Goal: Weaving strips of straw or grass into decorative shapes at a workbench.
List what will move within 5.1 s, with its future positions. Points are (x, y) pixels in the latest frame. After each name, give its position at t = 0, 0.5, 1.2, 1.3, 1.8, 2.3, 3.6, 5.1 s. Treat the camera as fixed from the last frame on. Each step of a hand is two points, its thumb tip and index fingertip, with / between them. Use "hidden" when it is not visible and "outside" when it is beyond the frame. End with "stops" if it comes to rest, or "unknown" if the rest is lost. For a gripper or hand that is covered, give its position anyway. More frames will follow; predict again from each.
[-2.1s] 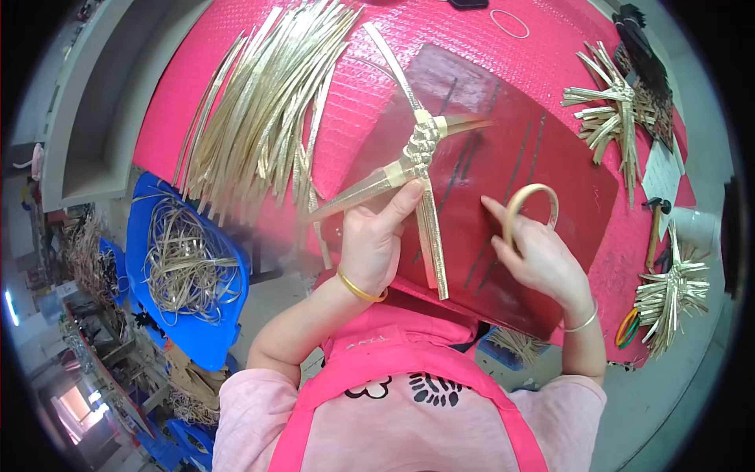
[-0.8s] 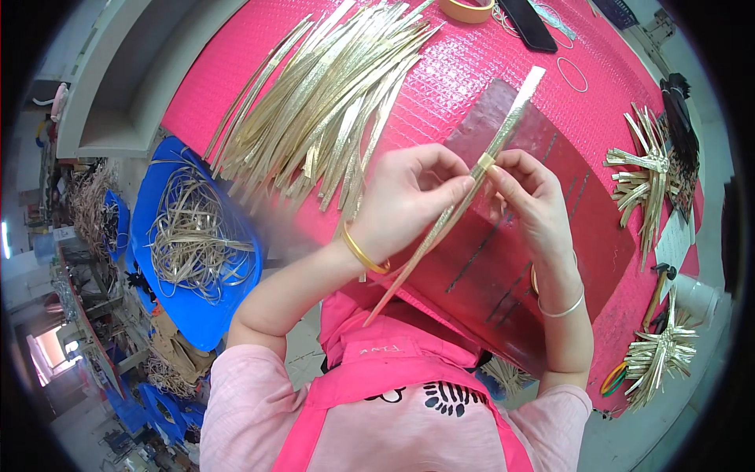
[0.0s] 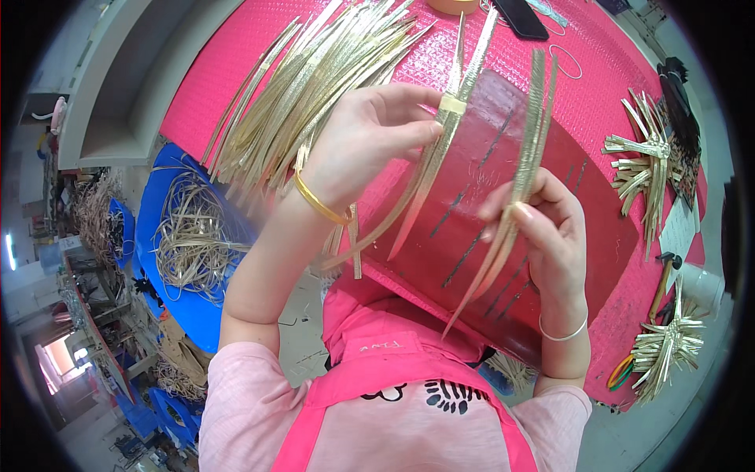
taped pair of gold strips: (518, 208) (456, 200) (448, 170) (449, 170) (454, 165) (459, 155) (465, 151) (463, 143)
taped pair of gold strips: (451, 109) (448, 137) (427, 168) (429, 168) (435, 167) (442, 153) (447, 153) (448, 141)
left hand: (440, 124)/(445, 112) (454, 140)/(462, 141) (422, 172)/(433, 163) (424, 185)/(431, 174) (438, 176)/(434, 164) (449, 157)/(445, 175) (457, 184)/(459, 178) (419, 162)/(421, 145)
right hand: (516, 208)/(509, 196) (454, 199)/(448, 186) (465, 176)/(463, 162) (466, 176)/(464, 162) (466, 179)/(469, 168) (472, 171)/(483, 152) (476, 159)/(477, 150) (461, 168)/(473, 171)

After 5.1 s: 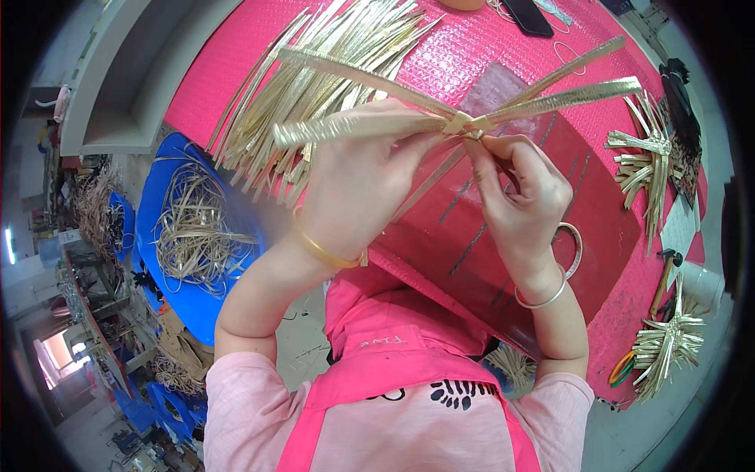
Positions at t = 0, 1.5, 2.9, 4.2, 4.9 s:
taped pair of gold strips: (474, 126) (464, 142) (458, 135) (452, 140) (444, 130)
taped pair of gold strips: (459, 124) (456, 140) (452, 132) (446, 138) (442, 129)
left hand: (432, 143)/(433, 127) (453, 169)/(457, 166) (454, 166)/(459, 152) (448, 167)/(456, 158) (439, 157)/(444, 146)
right hand: (471, 151)/(484, 153) (475, 177)/(476, 171) (469, 165)/(480, 150) (465, 168)/(470, 167) (451, 166)/(457, 149)

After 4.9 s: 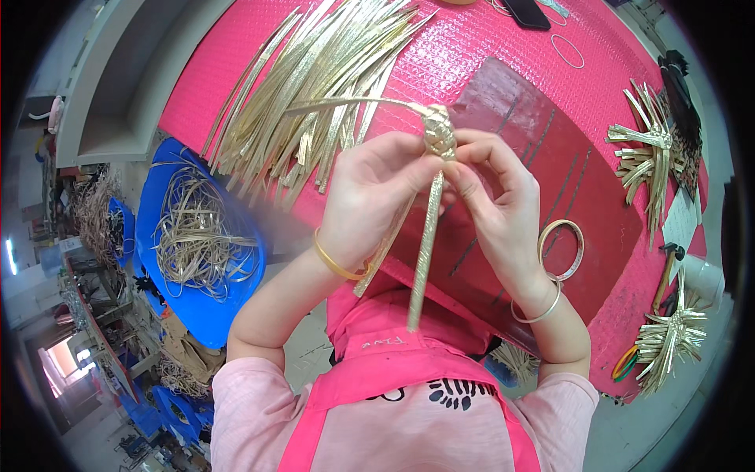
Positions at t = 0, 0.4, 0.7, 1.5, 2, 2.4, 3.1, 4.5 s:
thin roll of masking tape: (562, 250) (562, 250) (562, 250) (562, 250) (577, 254) (582, 257) (571, 251) (548, 271)
taped pair of gold strips: (440, 131) (431, 141) (463, 159) (467, 155) (523, 224) (527, 231) (499, 176) (511, 206)
taped pair of gold strips: (438, 130) (428, 141) (457, 158) (463, 154) (519, 222) (524, 231) (495, 176) (507, 208)
left hand: (435, 159)/(441, 147) (440, 169)/(449, 167) (461, 197)/(467, 197) (458, 188)/(464, 190) (502, 251)/(506, 255) (511, 262)/(518, 263) (488, 206)/(498, 199) (479, 220)/(482, 209)
right hand: (449, 167)/(454, 150) (456, 175)/(473, 142) (460, 175)/(444, 170) (520, 197)/(532, 183) (594, 245)/(591, 230) (577, 248)/(577, 234) (506, 212)/(505, 215) (491, 222)/(497, 209)

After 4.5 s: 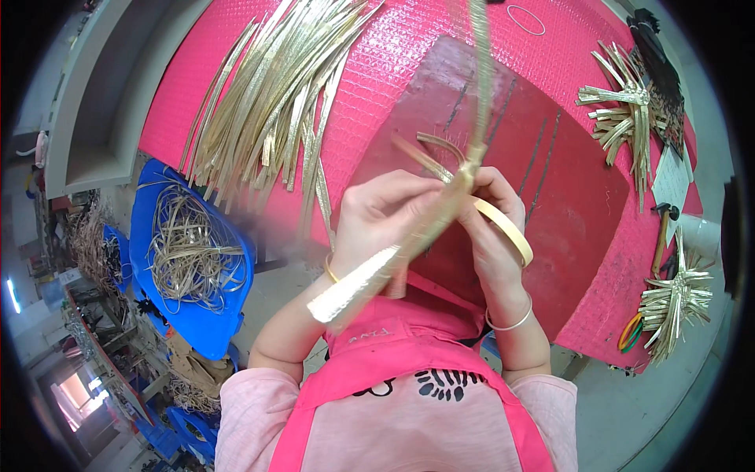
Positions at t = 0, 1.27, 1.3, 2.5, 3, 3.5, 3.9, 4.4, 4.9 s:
thin roll of masking tape: (501, 231) (515, 179) (490, 158) (498, 223) (502, 218) (506, 233) (507, 227) (513, 227) (523, 232)
taped pair of gold strips: (467, 175) (421, 139) (419, 139) (449, 167) (477, 174) (441, 166) (448, 168) (462, 150) (473, 157)
taped pair of gold strips: (464, 178) (421, 139) (419, 139) (449, 167) (477, 174) (439, 164) (448, 168) (462, 150) (473, 157)
left hand: (437, 194)/(440, 183) (407, 197)/(405, 205) (397, 192)/(392, 198) (422, 195)/(435, 184) (447, 204)/(449, 182) (434, 189)/(451, 181) (429, 214)/(436, 195) (441, 192)/(453, 175) (461, 199)/(466, 178)
right hand: (451, 196)/(456, 182) (435, 178)/(449, 167) (425, 166)/(438, 152) (434, 192)/(442, 205) (464, 196)/(465, 187) (460, 208)/(463, 199) (439, 203)/(453, 197) (468, 185)/(474, 196) (483, 188)/(485, 197)

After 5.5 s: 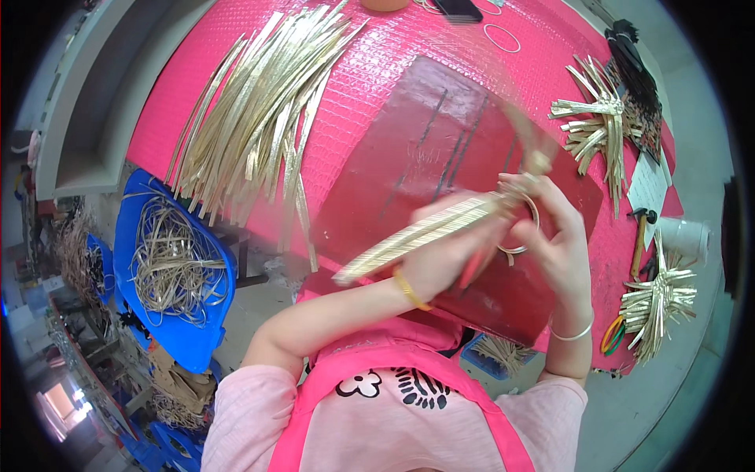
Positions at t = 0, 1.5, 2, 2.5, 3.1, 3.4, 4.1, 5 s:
taped pair of gold strips: (519, 186) (606, 107) stops
taped pair of gold strips: (519, 186) (606, 107) stops
taped pair of gold strips: hidden (450, 165) (461, 187) (448, 201) (401, 208) (399, 167) (389, 161) (392, 118)
taped pair of gold strips: hidden hidden (357, 127) (360, 141) (373, 140) (377, 162) (376, 162) (379, 117)
left hand: (494, 224)/(496, 204) (294, 67)/(288, 69) (347, 97)/(338, 97) (369, 150)/(353, 145) (372, 136)/(389, 144) (372, 165)/(382, 158) (374, 169)/(367, 154) (363, 132)/(356, 119)
right hand: (513, 212)/(515, 188) (458, 161)/(448, 175) (468, 182)/(457, 186) (455, 201)/(445, 203) (397, 218)/(386, 194) (410, 171)/(409, 158) (402, 168)/(405, 142) (403, 127)/(403, 101)

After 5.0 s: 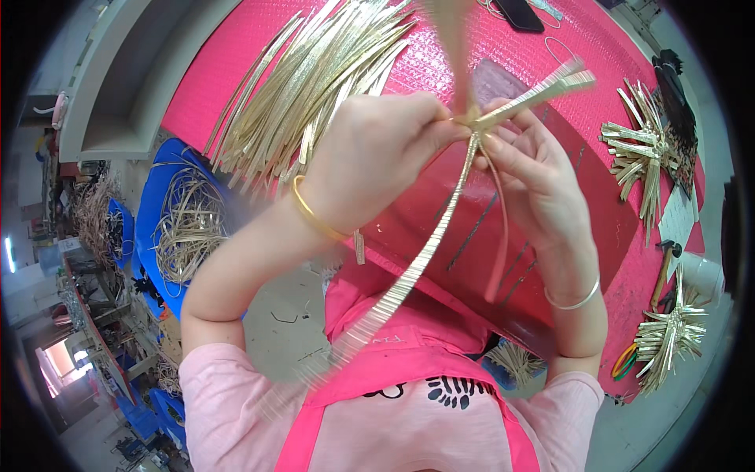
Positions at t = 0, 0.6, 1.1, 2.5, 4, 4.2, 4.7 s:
taped pair of gold strips: (478, 123) (464, 125) (468, 142) (468, 142) (457, 145) (457, 149) (448, 140)
taped pair of gold strips: (465, 119) (445, 126) (450, 139) (458, 140) (448, 143) (449, 144) (441, 136)
left hand: (447, 131)/(440, 117) (439, 144)/(444, 129) (443, 154)/(457, 156) (438, 155)/(442, 146) (449, 175)/(457, 157) (441, 170)/(445, 140) (434, 162)/(447, 157)
right hand: (490, 134)/(487, 107) (469, 140)/(470, 147) (480, 167)/(481, 161) (457, 161)/(451, 156) (467, 168)/(475, 169) (464, 178)/(466, 175) (455, 175)/(461, 168)

